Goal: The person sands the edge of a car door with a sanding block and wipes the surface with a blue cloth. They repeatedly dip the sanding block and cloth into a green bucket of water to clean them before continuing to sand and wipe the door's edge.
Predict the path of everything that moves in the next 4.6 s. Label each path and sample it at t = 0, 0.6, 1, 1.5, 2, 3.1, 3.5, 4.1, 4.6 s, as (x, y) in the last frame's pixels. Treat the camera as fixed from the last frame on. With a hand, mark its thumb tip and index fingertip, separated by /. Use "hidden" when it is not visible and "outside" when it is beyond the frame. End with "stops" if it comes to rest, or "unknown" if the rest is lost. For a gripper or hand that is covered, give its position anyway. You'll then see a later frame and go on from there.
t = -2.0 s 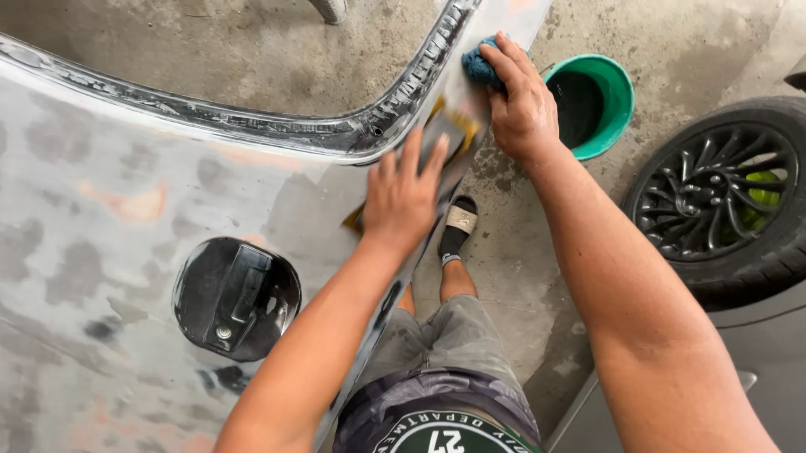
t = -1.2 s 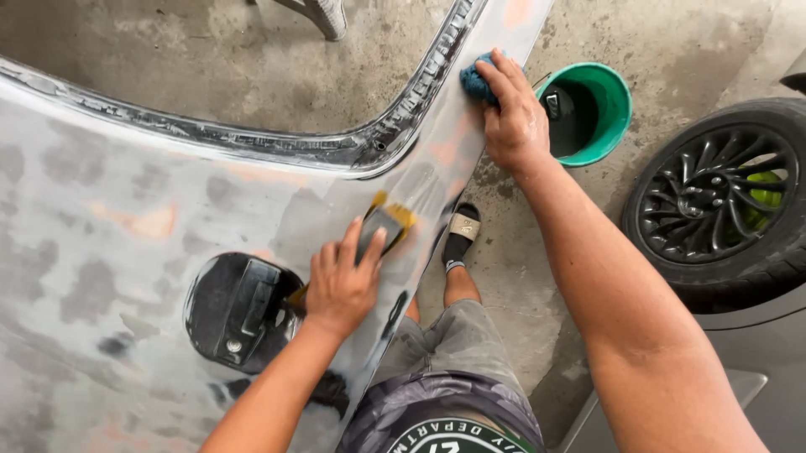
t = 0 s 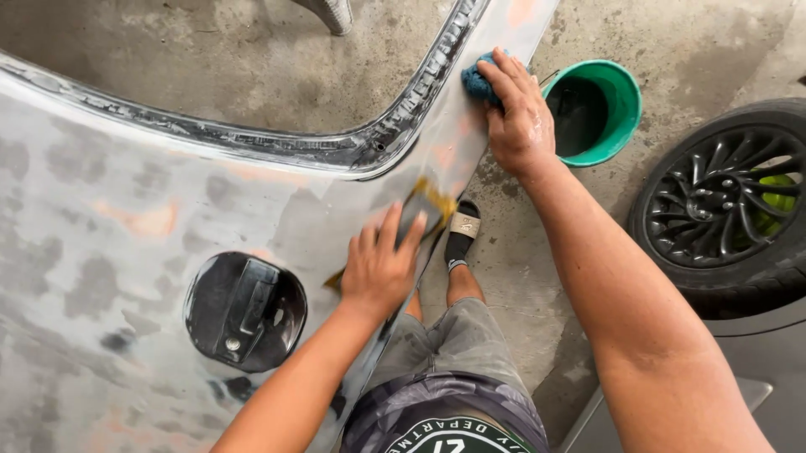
gray sanding block with yellow sandpaper: (393, 240) (344, 301) (300, 276) (299, 296) (357, 264) (452, 76) (361, 295) (340, 308) (377, 260)
blue cloth: (484, 78) (473, 86) (364, 283) (382, 209) (446, 133) outside (463, 87) (450, 184) (435, 246)
left hand: (408, 248)/(419, 216) (367, 313)/(366, 277) (324, 282)/(297, 250) (320, 298)/(296, 265) (378, 271)/(371, 235) (472, 86)/(476, 38) (380, 306)/(380, 271) (361, 311)/(355, 280) (398, 266)/(402, 229)
right hand: (499, 108)/(483, 62) (449, 113)/(460, 65) (373, 307)/(335, 290) (370, 241)/(360, 200) (443, 166)/(427, 125) (512, 15)/outside (452, 120)/(451, 76) (451, 209)/(445, 179) (443, 269)/(430, 244)

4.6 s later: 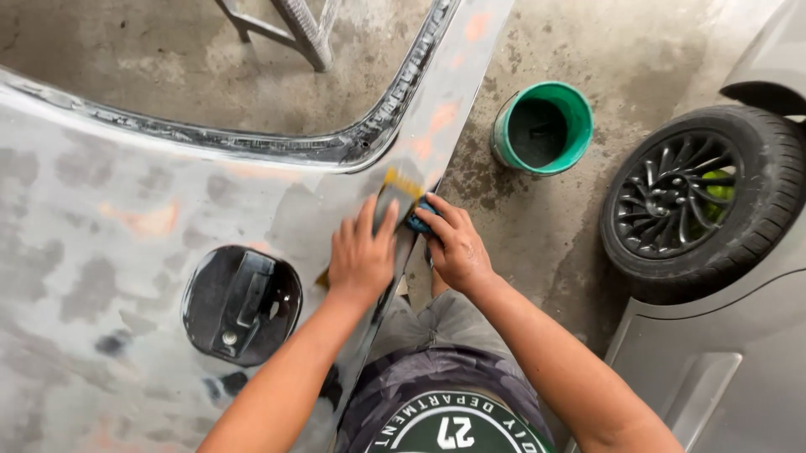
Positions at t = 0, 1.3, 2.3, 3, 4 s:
gray sanding block with yellow sandpaper: (371, 234) (381, 260) (397, 143) (383, 165) (339, 232)
blue cloth: (424, 216) (461, 221) (443, 179) (447, 165) (402, 147)
left hand: (391, 240)/(393, 203) (396, 273)/(403, 237) (417, 146)/(421, 109) (405, 177)/(408, 137) (361, 238)/(357, 203)
right hand: (433, 238)/(419, 214) (467, 232)/(456, 217) (443, 196)/(441, 169) (456, 183)/(445, 152) (401, 177)/(396, 148)

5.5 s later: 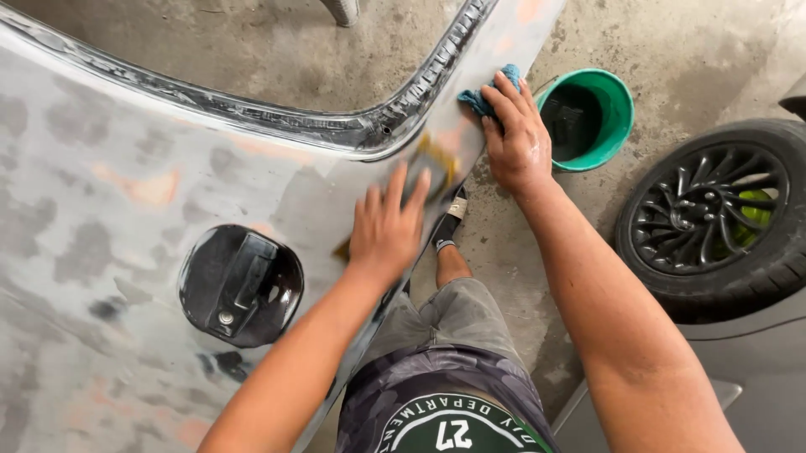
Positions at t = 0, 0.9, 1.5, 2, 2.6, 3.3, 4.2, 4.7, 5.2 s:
gray sanding block with yellow sandpaper: (398, 203) (409, 196) (414, 185) (389, 242) (391, 247) (396, 210) (392, 158) (391, 246) (385, 260)
blue cloth: (489, 96) (492, 84) (493, 86) (491, 87) (514, 45) (509, 43) (438, 194) (415, 251) (346, 261)
left hand: (417, 210)/(425, 175) (428, 200)/(437, 165) (435, 191)/(443, 156) (408, 254)/(414, 220) (408, 259)/(418, 224) (417, 216)/(417, 177) (416, 164)/(417, 122) (392, 274)/(388, 219) (350, 255)/(344, 220)
right hand: (487, 120)/(487, 89) (491, 109)/(489, 78) (492, 112)/(490, 81) (495, 111)/(491, 81) (514, 68)/(510, 39) (510, 67)/(508, 37) (437, 223)/(430, 199) (408, 266)/(427, 230) (364, 298)/(384, 251)

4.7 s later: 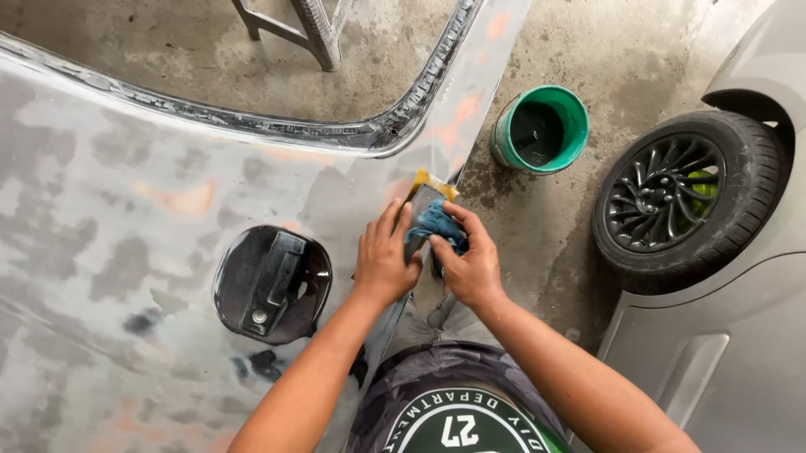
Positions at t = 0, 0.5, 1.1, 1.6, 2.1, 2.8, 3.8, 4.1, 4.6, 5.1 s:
gray sanding block with yellow sandpaper: (411, 229) (413, 232) (411, 228) (450, 134) (456, 147) (414, 209) (385, 259) (407, 164) (399, 230) (390, 217)
blue cloth: (436, 225) (372, 246) (355, 232) (380, 189) (384, 179) (376, 208) (485, 120) (467, 110) (489, 109) (496, 97)
left hand: (414, 255)/(407, 204) (377, 238)/(366, 212) (366, 238)/(357, 209) (388, 199)/(383, 167) (393, 184)/(385, 153) (378, 199)/(366, 179) (395, 269)/(394, 234) (424, 174)/(425, 139) (415, 241)/(417, 208) (404, 231)/(408, 195)
right hand: (432, 239)/(445, 206) (396, 269)/(411, 224) (392, 239)/(407, 200) (430, 139)/(451, 97) (442, 166)/(450, 121) (402, 217)/(424, 177) (486, 123)/(499, 91) (472, 120)/(476, 95) (488, 118)/(501, 99) (497, 110)/(509, 92)

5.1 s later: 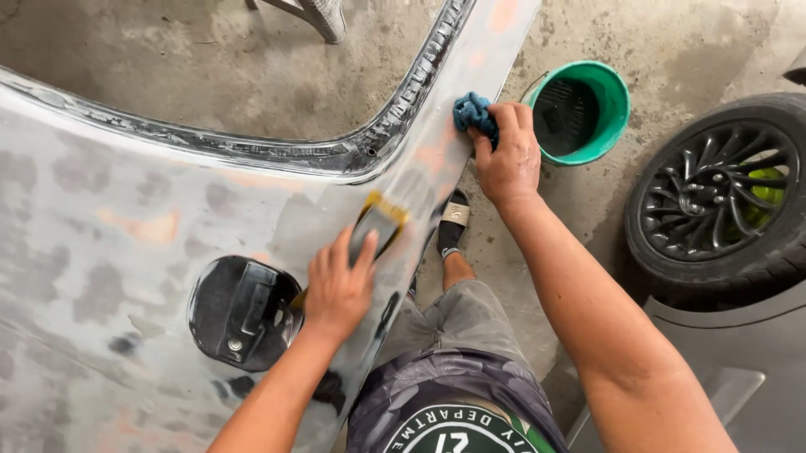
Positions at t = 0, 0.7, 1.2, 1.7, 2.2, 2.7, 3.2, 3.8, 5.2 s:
gray sanding block with yellow sandpaper: (354, 255) (368, 276) (377, 270) (394, 236) (403, 192) (399, 169) (302, 295) (312, 292) (374, 255)
blue cloth: (475, 116) (465, 124) (466, 127) (467, 120) (468, 114) (464, 113) (381, 248) (399, 211) (456, 98)
left hand: (371, 268)/(372, 233) (387, 280)/(389, 246) (394, 283)/(396, 247) (409, 243)/(415, 208) (416, 204)/(423, 167) (409, 173)/(417, 136) (326, 299)/(311, 266) (332, 299)/(320, 264) (391, 268)/(395, 231)
right hand: (477, 131)/(491, 111) (478, 137)/(475, 111) (475, 131)/(474, 108) (477, 122)/(483, 101) (478, 119)/(486, 99) (470, 131)/(475, 110) (372, 288)/(354, 270) (413, 244)/(376, 228) (464, 125)/(453, 98)

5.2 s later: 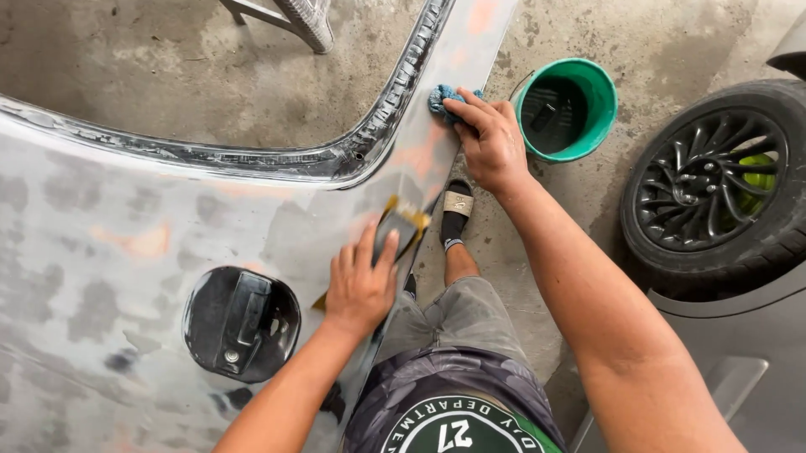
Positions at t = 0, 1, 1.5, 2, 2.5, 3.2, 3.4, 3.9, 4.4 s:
gray sanding block with yellow sandpaper: (374, 260) (382, 279) (381, 225) (390, 177) (396, 172) (378, 222) (367, 280) (371, 285) (385, 263)
left hand: (391, 273)/(394, 236) (397, 289)/(398, 253) (397, 234)/(401, 197) (407, 186)/(411, 146) (406, 182)/(412, 144) (397, 235)/(400, 192) (384, 291)/(386, 256) (386, 297)/(390, 261) (403, 270)/(407, 236)

